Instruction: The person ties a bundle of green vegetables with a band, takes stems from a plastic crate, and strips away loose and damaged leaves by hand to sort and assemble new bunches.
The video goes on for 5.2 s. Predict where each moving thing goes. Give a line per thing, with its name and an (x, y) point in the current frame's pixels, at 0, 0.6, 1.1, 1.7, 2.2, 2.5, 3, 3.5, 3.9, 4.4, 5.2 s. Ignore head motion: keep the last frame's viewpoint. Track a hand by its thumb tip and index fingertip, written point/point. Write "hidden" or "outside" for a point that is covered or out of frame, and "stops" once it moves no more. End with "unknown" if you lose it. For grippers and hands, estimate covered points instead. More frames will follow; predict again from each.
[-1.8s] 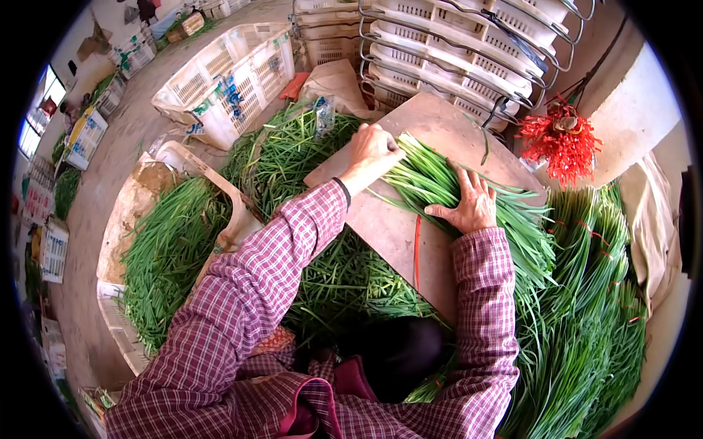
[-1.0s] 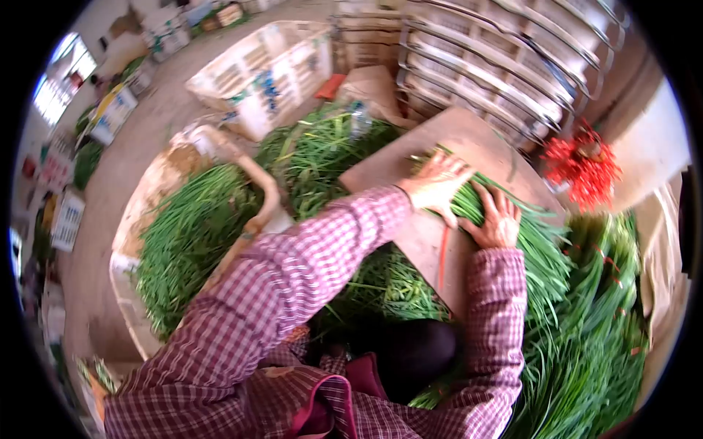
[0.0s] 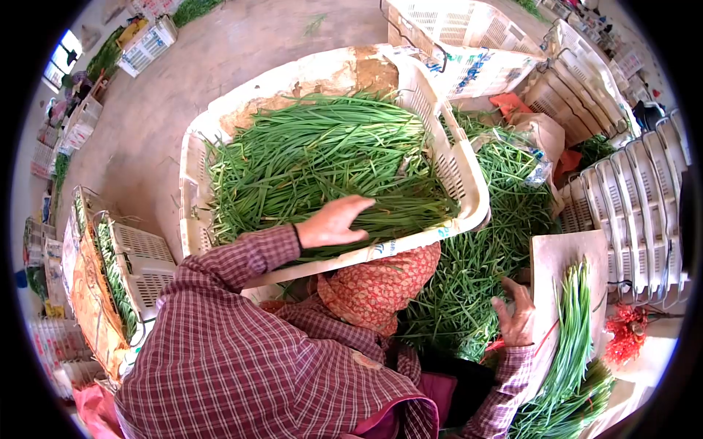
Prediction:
handful of long green chives: hidden hidden hidden (395, 213) (380, 201) (372, 189) (376, 205) (393, 211) (558, 282) (522, 422) (439, 307)
left hand: (366, 233)/(372, 200) (409, 167)/(401, 163) (475, 167)/(477, 140) (417, 228)/(410, 199) (391, 216)/(403, 192) (367, 200)/(380, 174) (379, 236)/(394, 187) (339, 247)/(354, 199) (309, 202)/(324, 178) (519, 418)/(617, 324) (433, 296)/(449, 291)
right hand: (496, 297)/(508, 280) (463, 297)/(473, 281) (465, 296)/(475, 281) (456, 298)/(465, 284) (460, 292)/(471, 278) (447, 236)/(489, 199) (408, 183)/(449, 154) (490, 178)/(501, 167) unknown

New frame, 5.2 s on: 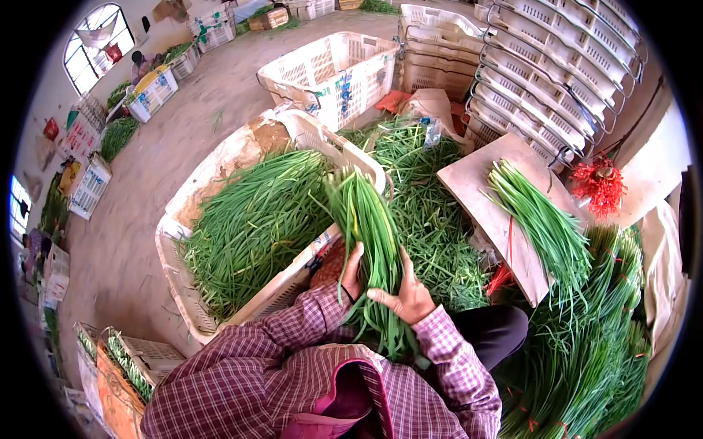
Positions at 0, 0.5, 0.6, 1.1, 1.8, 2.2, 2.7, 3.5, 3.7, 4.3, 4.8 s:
handful of long green chives: (373, 250) (365, 229) (364, 221) (362, 221) (353, 225) (350, 233) (348, 233) (363, 237) stops
left hand: (361, 243)/(380, 240) (377, 266)/(388, 248) (369, 263)/(382, 245) (352, 280)/(366, 252) (328, 290)/(344, 245) (333, 292)/(331, 249) (322, 292)/(319, 250) (340, 297)/(343, 259) stops
right hand: (370, 297)/(411, 245) (355, 301)/(390, 261) (349, 307)/(383, 261) (408, 215)/(439, 193) (524, 210)/(524, 206) (423, 231)/(433, 212) (499, 212)/(507, 209) (430, 222)/(441, 219) (460, 213)/(467, 210) (417, 238)/(433, 229) (434, 227)/(441, 224)

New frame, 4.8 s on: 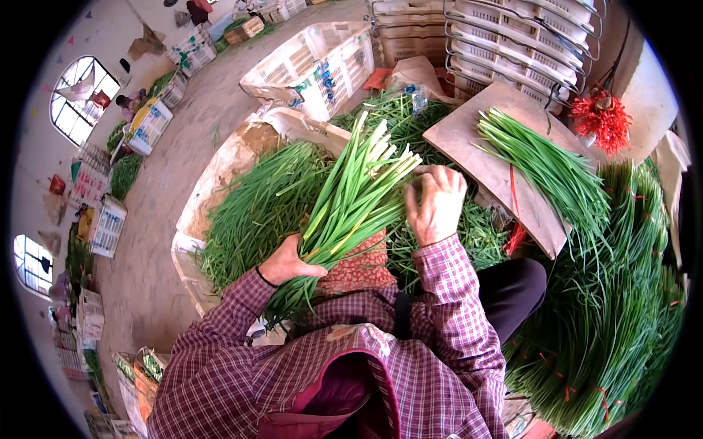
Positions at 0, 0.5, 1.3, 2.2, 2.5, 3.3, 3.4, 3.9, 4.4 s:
handful of long green chives: (344, 211) (340, 207) (329, 207) (325, 208) (321, 210) (329, 209) (328, 209) (342, 217) (305, 194)
left hand: (328, 275)/(328, 237) (332, 273)/(334, 236) (298, 271)/(324, 252) (299, 272)/(321, 265) (292, 275)/(314, 267) (300, 276)/(321, 246) (302, 279)/(321, 242) (316, 280)/(317, 236) (288, 217)/(289, 177)
right hand: (412, 186)/(419, 180) (354, 237)/(355, 229) (408, 187)/(410, 170) (382, 201)/(387, 190) (463, 170)/(462, 164) (451, 164)/(457, 164) (482, 158)/(489, 156) (410, 172)/(423, 161) (504, 179)/(513, 168)

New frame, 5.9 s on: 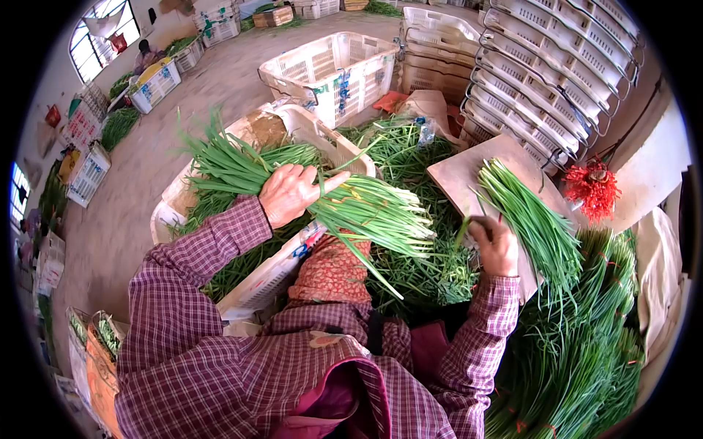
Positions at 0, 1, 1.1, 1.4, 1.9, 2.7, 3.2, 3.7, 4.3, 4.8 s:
handful of long green chives: (327, 198) (337, 193) (341, 194) (351, 202) (327, 192) (332, 193) (323, 187) (314, 186) (347, 180) (361, 200)
left hand: (307, 189)/(350, 175) (333, 185)/(378, 167) (337, 189)/(373, 164) (328, 195)/(359, 161) (312, 181)/(341, 157) (312, 183)/(341, 157) (300, 174)/(338, 153) (286, 180)/(321, 154) (317, 226)/(340, 195) (332, 242)/(351, 225)
right hand: (475, 219)/(475, 216) (438, 183)/(434, 186) (458, 180)/(452, 183) (506, 204)/(497, 201) (467, 232)/(484, 216) (509, 204)/(503, 208) (436, 214)/(445, 209) (476, 236)/(483, 236) (465, 231)/(469, 222) (451, 198)/(455, 192)

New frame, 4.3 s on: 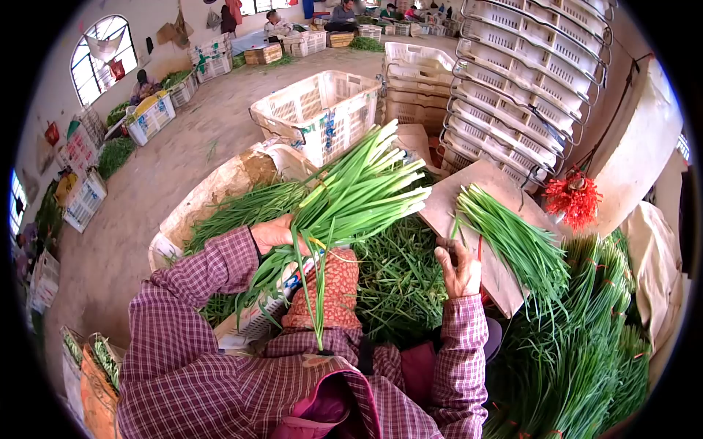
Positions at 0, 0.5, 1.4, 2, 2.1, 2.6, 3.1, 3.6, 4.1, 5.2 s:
handful of long green chives: (330, 212) (342, 229) (346, 249) (367, 256) (371, 255) (366, 218) (366, 223) (357, 223) (351, 228) (337, 235)
left hand: (304, 253)/(324, 225) (317, 267)/(334, 252) (319, 272)/(315, 258) (332, 273)/(331, 256) (333, 276)/(335, 258) (336, 259)/(350, 243) (351, 257)/(361, 253) (339, 254)/(360, 257) (322, 259)/(339, 269) (305, 264)/(319, 274)
right hand: (440, 250)/(443, 242) (418, 220)/(421, 214) (537, 219)/(535, 215) (432, 242)/(441, 233) (435, 245)/(444, 237) (479, 261)/(486, 253) (446, 238)/(451, 217) (421, 224)/(427, 206) (488, 210)/(479, 197) (488, 209)/(487, 206)

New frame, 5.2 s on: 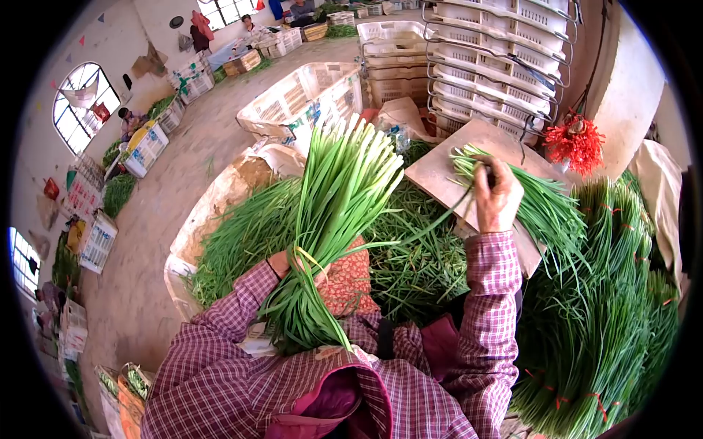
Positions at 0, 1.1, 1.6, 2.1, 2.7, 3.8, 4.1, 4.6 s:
handful of long green chives: (330, 222) (330, 221) (325, 222) (345, 221) (373, 218) (408, 262) (374, 251) (380, 252)
left hand: (303, 256)/(319, 264) (326, 242)/(340, 240) (308, 257)/(330, 258) (325, 269)/(344, 268) (367, 270)/(382, 250) (335, 222)/(343, 190) (395, 201)/(401, 169) (379, 196)/(380, 174)
right hand: (478, 166)/(477, 163) (389, 225)/(363, 234) (562, 168)/(540, 165) (422, 167)/(403, 175) (471, 169)/(451, 168) (456, 221)/(421, 201) (378, 221)/(394, 175) (407, 200)/(408, 181)

